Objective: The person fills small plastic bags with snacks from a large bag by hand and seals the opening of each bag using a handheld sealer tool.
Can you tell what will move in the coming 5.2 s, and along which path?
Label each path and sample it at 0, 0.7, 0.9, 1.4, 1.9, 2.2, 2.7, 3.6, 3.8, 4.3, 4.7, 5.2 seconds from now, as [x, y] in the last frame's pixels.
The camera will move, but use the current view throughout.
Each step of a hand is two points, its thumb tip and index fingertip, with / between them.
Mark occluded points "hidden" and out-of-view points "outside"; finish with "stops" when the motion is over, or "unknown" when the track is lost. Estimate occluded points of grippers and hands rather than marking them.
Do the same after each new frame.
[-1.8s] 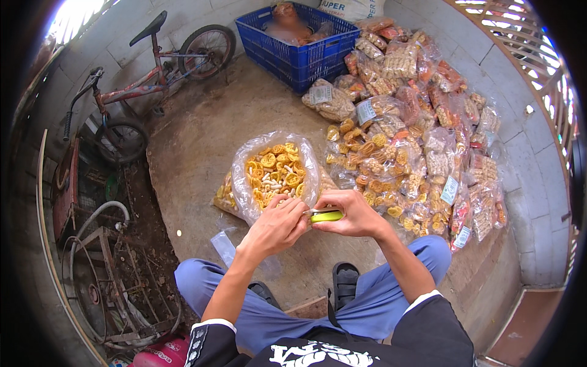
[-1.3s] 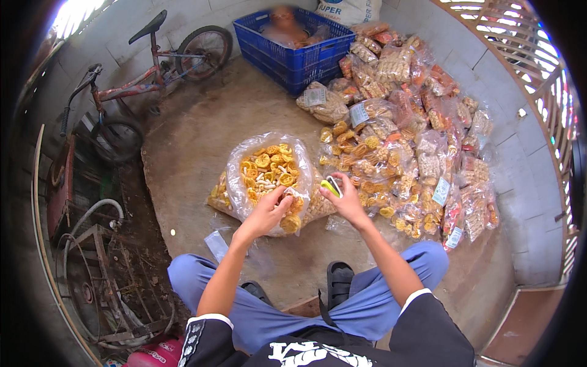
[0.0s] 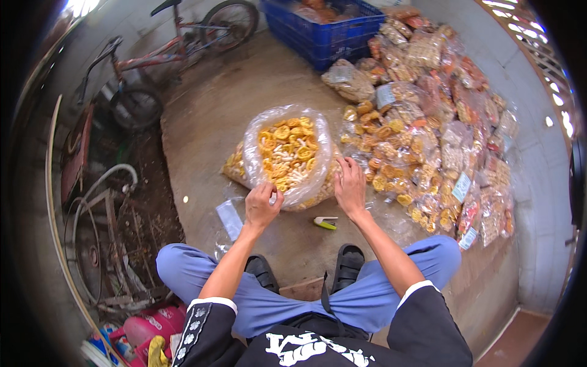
small clear plastic bag: hidden hidden hidden hidden hidden hidden [285, 219] [262, 169] [284, 149] [308, 193] [303, 212] [306, 212]
left hand: [279, 195]/[275, 193] [275, 231]/[276, 220] [279, 228]/[280, 216] [285, 235]/[286, 224] [270, 224]/[265, 218] [261, 233]/[258, 227] [280, 220]/[276, 220] [254, 172]/[257, 172] [278, 168]/[279, 160] [306, 181]/[305, 175] [308, 208]/[301, 202] [302, 203]/[296, 200]
right hand: [335, 180]/[338, 164] [327, 226]/[316, 217] [331, 227]/[320, 215] [332, 231]/[320, 221] [321, 232]/[306, 222] [318, 233]/[307, 225] [323, 234]/[311, 226] [271, 166]/[267, 165] [290, 152]/[289, 154] [309, 187]/[310, 185] [316, 206]/[318, 199] [320, 205]/[322, 200]

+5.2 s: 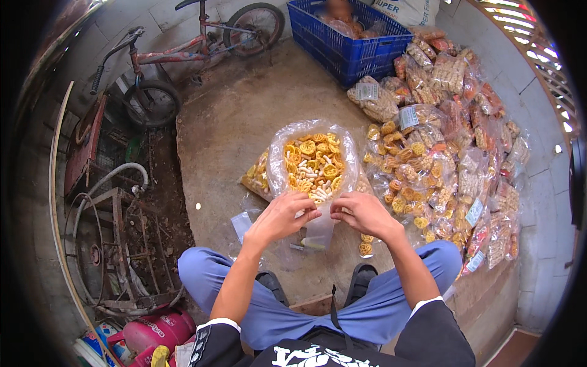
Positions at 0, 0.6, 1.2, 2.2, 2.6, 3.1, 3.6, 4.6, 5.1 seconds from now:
small clear plastic bag: [319, 228] [318, 218] [307, 197] [315, 188] [322, 186] [327, 191] [324, 201] [320, 195] [291, 171]
white snack sticks: hidden hidden hidden [321, 172] [325, 163] [339, 161] [329, 173] hidden hidden
left hand: [316, 218]/[310, 215] [312, 198]/[310, 196] [306, 195]/[305, 191] [314, 187]/[316, 182] [316, 187]/[318, 182] [317, 192]/[322, 186] [315, 189]/[320, 187] [314, 184]/[318, 180] [286, 176]/[288, 169]
right hand: [333, 222]/[335, 217] [330, 191]/[328, 183] [324, 197]/[323, 193] [323, 178]/[322, 172] [329, 166]/[328, 159] [347, 167]/[349, 160] [336, 179]/[335, 170] [332, 193]/[332, 181] [331, 178]/[331, 163]

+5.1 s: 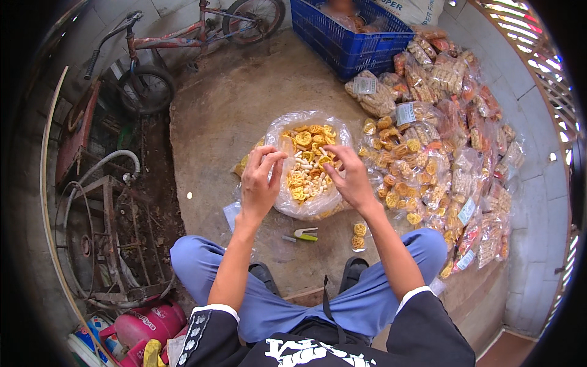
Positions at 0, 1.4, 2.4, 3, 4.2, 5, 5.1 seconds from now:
small clear plastic bag: [286, 161] [311, 183] [306, 170] [300, 171] [314, 186] [313, 182] [301, 169]
left hand: [281, 166]/[283, 159] [300, 184]/[305, 179] [300, 179]/[304, 174] [291, 181]/[296, 175] [304, 186]/[312, 179] [304, 185]/[311, 178] [290, 175]/[296, 169]
right hand: [326, 170]/[327, 155] [326, 177]/[323, 166] [330, 196]/[326, 194] [321, 197]/[315, 190] [324, 180]/[323, 168] [326, 176]/[327, 166] [333, 164]/[335, 155]

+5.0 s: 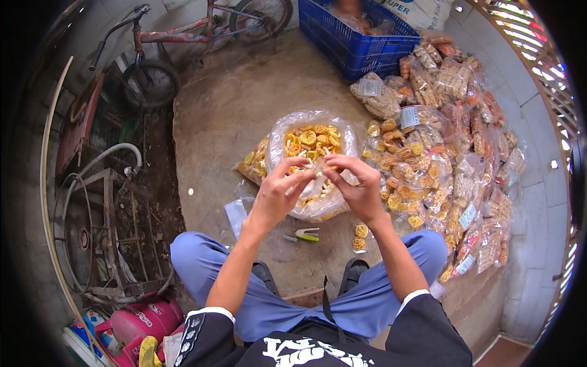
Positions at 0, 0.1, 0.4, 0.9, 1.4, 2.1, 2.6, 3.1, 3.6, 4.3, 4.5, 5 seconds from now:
small clear plastic bag: [316, 182] [304, 168] [289, 159] [299, 169] [304, 173] [313, 191] [314, 187] [317, 170] [318, 175] [313, 176] [310, 176] [307, 174]
left hand: [306, 185]/[314, 178] [292, 174]/[298, 169] [282, 167]/[286, 162] [287, 180]/[293, 175] [293, 187]/[298, 180] [302, 193]/[309, 187] [306, 181]/[310, 173] [318, 188]/[321, 185] [330, 193]/[320, 185] [324, 197]/[305, 161] [320, 195]/[304, 166] [307, 189]/[297, 166]
right hand: [328, 176]/[330, 167] [336, 164]/[338, 156] [324, 182]/[323, 174] [315, 187]/[312, 179] [329, 181]/[327, 176] [321, 190]/[319, 175] [319, 188]/[321, 177] [325, 172]/[324, 173] [329, 171]/[332, 175] [320, 183]/[324, 181] [318, 188]/[322, 180] [318, 191]/[321, 175]

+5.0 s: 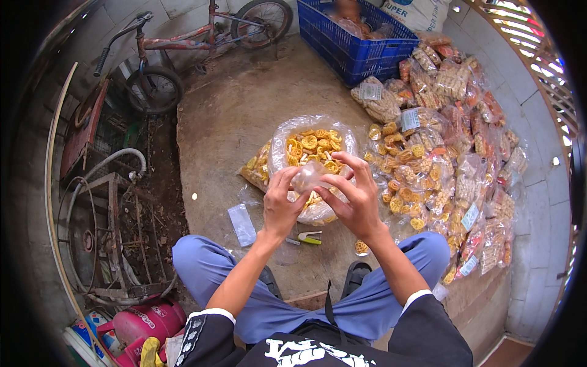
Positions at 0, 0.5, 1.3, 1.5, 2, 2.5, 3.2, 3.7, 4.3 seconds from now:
small clear plastic bag: [309, 178] [303, 178] [314, 189] [323, 190] [320, 197] [317, 198] [310, 195] [289, 181] [291, 191]
left hand: [310, 193]/[299, 171] [294, 188]/[292, 168] [312, 208]/[312, 167] [314, 214]/[313, 170] [321, 218]/[321, 187] [321, 214]/[321, 194] [309, 208]/[308, 192] [287, 195]/[282, 180] [288, 204]/[285, 188]
right hand: [320, 194]/[324, 179] [315, 204]/[314, 189] [325, 205]/[328, 202] [330, 206]/[333, 201] [328, 216]/[332, 213] [332, 217]/[333, 211] [341, 200]/[332, 194] [321, 183]/[319, 176] [315, 184]/[311, 178]

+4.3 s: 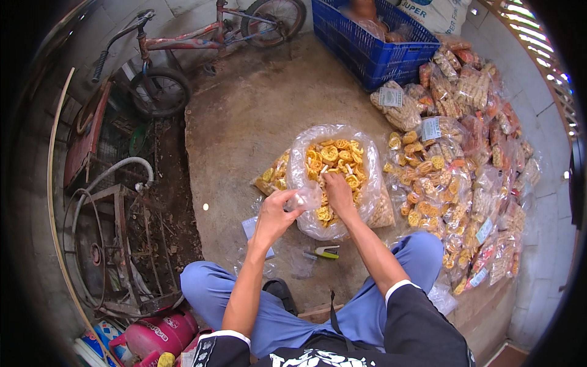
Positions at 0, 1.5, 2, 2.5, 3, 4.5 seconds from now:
small clear plastic bag: [305, 197] [298, 187] [311, 189] [329, 187] [307, 182] [328, 189]
white snack stick: hidden hidden hidden [355, 182] [309, 180] hidden
left hand: [302, 211]/[299, 195] [310, 196]/[300, 179] [313, 202]/[305, 183] [325, 204]/[322, 183] [321, 196]/[312, 179] [328, 203]/[324, 186]
right hand: [329, 189]/[325, 182] [339, 189]/[338, 179] [344, 187]/[344, 179] [362, 192]/[365, 182] [353, 180]/[352, 171] [344, 194]/[344, 181]

